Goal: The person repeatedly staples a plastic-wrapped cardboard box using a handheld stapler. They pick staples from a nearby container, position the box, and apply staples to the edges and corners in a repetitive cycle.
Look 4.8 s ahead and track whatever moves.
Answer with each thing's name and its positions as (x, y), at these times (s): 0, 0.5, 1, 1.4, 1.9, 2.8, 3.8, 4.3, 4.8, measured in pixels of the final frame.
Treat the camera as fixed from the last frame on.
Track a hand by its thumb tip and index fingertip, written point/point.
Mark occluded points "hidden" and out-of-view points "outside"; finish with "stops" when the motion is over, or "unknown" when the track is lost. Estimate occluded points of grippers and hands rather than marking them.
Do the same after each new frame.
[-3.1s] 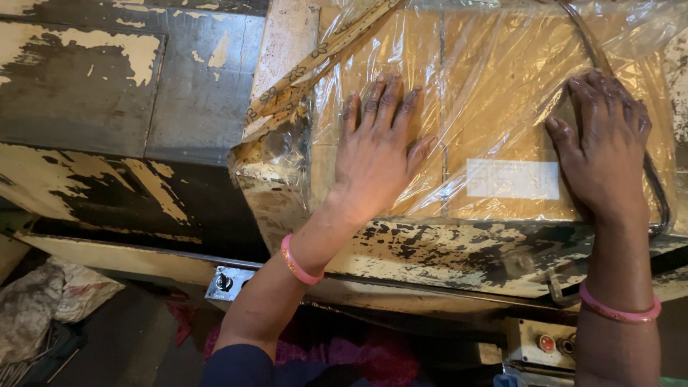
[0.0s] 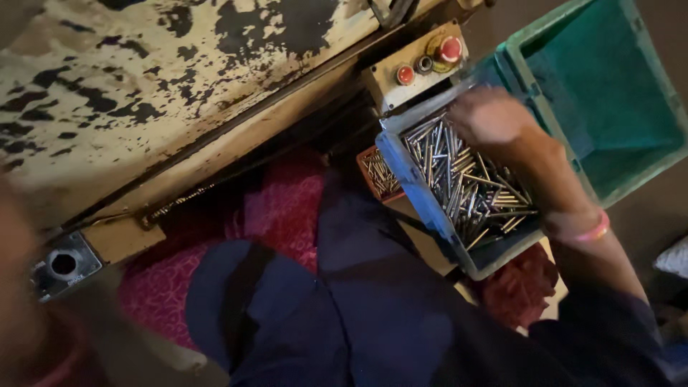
sliding machine door topped with plastic-wrapped cardboard: (183, 65) (183, 65) (182, 55) (95, 54) outside outside outside outside outside
thin steel pin: hidden hidden (471, 131) (482, 84) (294, 21) outside hidden hidden hidden
black rotary selector knob: (22, 276) (22, 276) (22, 276) (22, 276) (22, 276) (22, 276) (55, 266) (67, 263) (79, 254)
right hand: (451, 121)/(445, 117) (470, 162)/(462, 150) (467, 135)/(464, 125) (482, 83)/(474, 84) (315, 3)/outside outside unknown

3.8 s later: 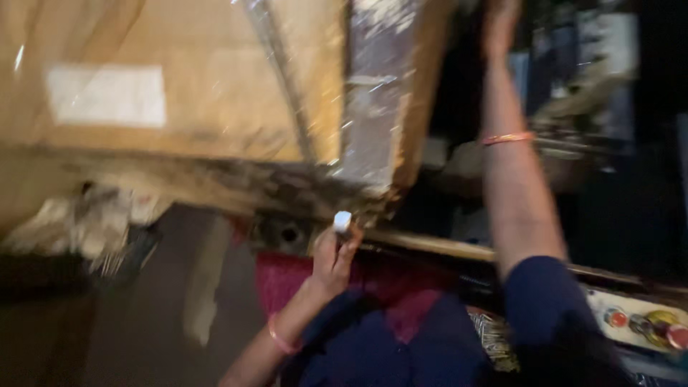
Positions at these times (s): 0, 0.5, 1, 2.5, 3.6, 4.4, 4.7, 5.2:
sliding machine door topped with plastic-wrapped cardboard: (161, 86) (194, 102) (194, 102) (132, 79) (411, 222) (594, 291) (643, 151) (643, 151)
thin steel pin: hidden hidden hidden hidden hidden hidden (648, 373) (646, 349)
black rotary selector knob: (251, 239) (251, 236) (258, 235) hidden hidden (263, 248) stops
left hand: (350, 241)/(350, 234) (260, 228)/(250, 220) (261, 218)/(270, 218) (335, 226)/(339, 201) (480, 301)/(457, 247) outside (647, 354)/outside (552, 332)/(599, 311)

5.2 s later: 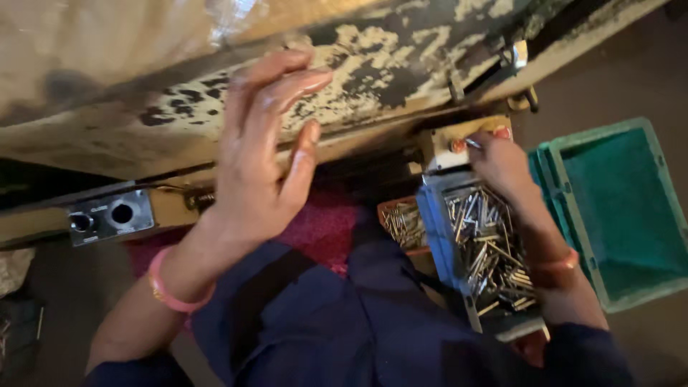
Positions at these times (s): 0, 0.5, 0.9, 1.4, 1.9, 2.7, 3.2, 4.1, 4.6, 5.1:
thin steel pin: (473, 144) outside outside outside outside outside outside outside outside outside
left hand: (309, 122)/(311, 70) outside outside outside outside outside outside outside outside outside
right hand: (468, 147)/(468, 136) outside outside outside outside outside outside outside outside outside

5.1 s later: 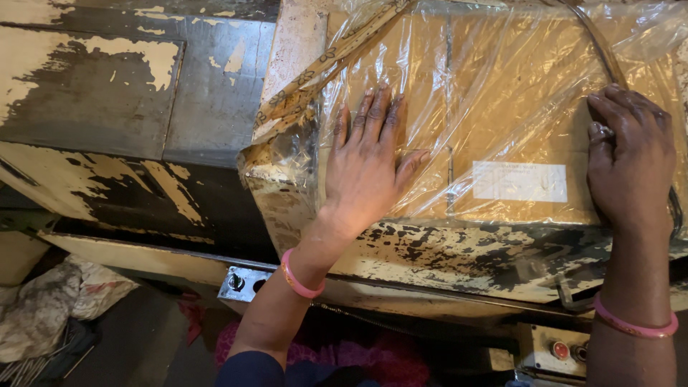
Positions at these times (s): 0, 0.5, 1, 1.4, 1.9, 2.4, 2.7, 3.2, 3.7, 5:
sliding machine door topped with plastic-wrapped cardboard: (477, 148) (477, 148) (477, 148) (477, 148) (477, 148) (477, 148) (477, 148) (441, 173) (437, 170) (195, 117)
thin steel pin: (604, 131) (605, 129) (604, 129) (604, 133) (602, 133) (595, 138) (590, 155) outside outside (440, 127)
left hand: (424, 153)/(396, 98) (423, 151)/(395, 96) (423, 153)/(395, 98) (423, 155)/(393, 100) (422, 154)/(395, 98) (418, 158)/(391, 103) (415, 174)/(392, 120) (601, 331)/(594, 300) (622, 299)/(601, 315) (316, 257)/(326, 275)
right hand: (605, 130)/(599, 112) (608, 133)/(600, 111) (610, 135)/(600, 113) (608, 133)/(599, 111) (607, 135)/(598, 112) (594, 141)/(594, 111) (593, 162)/(592, 131) outside outside (428, 100)/(427, 97)

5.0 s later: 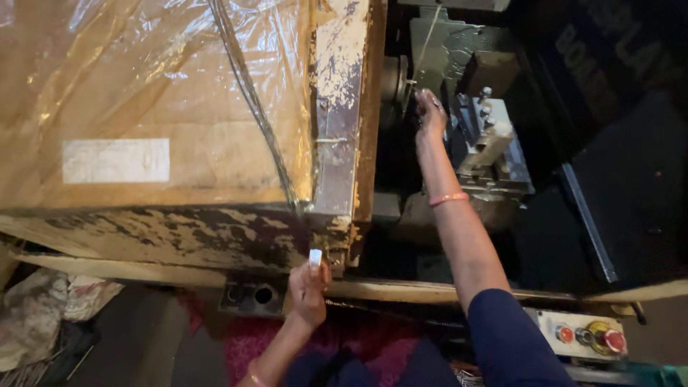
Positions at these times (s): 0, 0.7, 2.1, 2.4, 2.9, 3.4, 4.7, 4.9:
sliding machine door topped with plastic-wrapped cardboard: (145, 134) (160, 121) (169, 144) (169, 144) (169, 144) (169, 144) (292, 223) (368, 243)
thin steel pin: (411, 82) (413, 88) hidden hidden hidden hidden (506, 269) hidden
thin steel pin: (436, 104) (426, 101) hidden hidden hidden (414, 86) hidden hidden
left hand: (312, 266)/(325, 281) (306, 277)/(319, 286) (236, 287)/(231, 285) (237, 290)/(226, 265) (234, 301)/(231, 299) (248, 283)/(233, 283) (355, 291)/(310, 266) (417, 321)/(378, 281)
right hand: (422, 74)/(421, 70) (439, 69)/(418, 73) (406, 64)/(402, 68) (409, 59)/(406, 75) (401, 59)/(397, 76) (407, 75)/(406, 91) (512, 275)/(507, 273) (602, 332)/(601, 325)

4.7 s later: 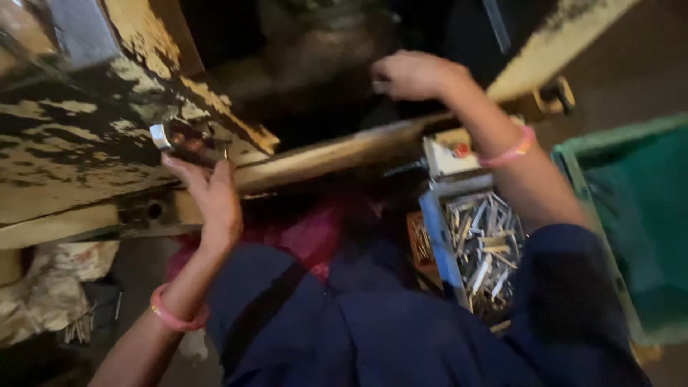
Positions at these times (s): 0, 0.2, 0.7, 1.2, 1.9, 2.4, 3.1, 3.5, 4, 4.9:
sliding machine door topped with plastic-wrapped cardboard: (86, 108) (153, 98) (254, 77) (252, 73) outside stops
left hand: (222, 160)/(169, 151) (284, 166)/(231, 141) (435, 150)/(398, 88) (462, 126)/(453, 69) (191, 144)/(191, 115) outside outside outside outside outside
right hand: (382, 89)/(382, 89) (481, 114)/(486, 108) (522, 205)/(533, 207) (500, 189)/(509, 189) (491, 148)/(498, 124) outside outside outside outside outside

